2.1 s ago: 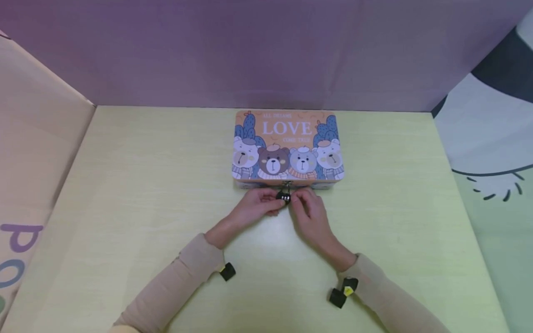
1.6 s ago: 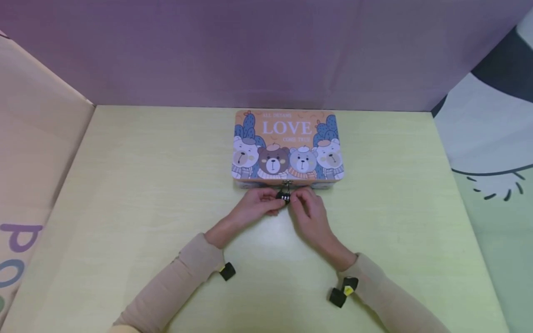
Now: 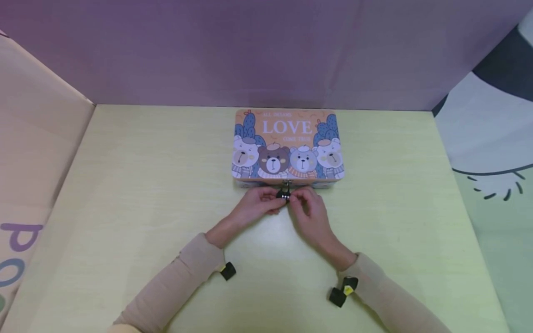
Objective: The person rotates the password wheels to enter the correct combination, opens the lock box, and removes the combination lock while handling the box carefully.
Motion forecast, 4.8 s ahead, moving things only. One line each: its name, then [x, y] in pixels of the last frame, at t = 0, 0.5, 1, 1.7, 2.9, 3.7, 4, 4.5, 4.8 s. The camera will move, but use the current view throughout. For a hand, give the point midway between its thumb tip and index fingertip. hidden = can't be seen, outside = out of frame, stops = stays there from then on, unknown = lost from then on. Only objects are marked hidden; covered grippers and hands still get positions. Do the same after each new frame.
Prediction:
left hand: [285, 201] [285, 201] [284, 200] [282, 200] [278, 194] stops

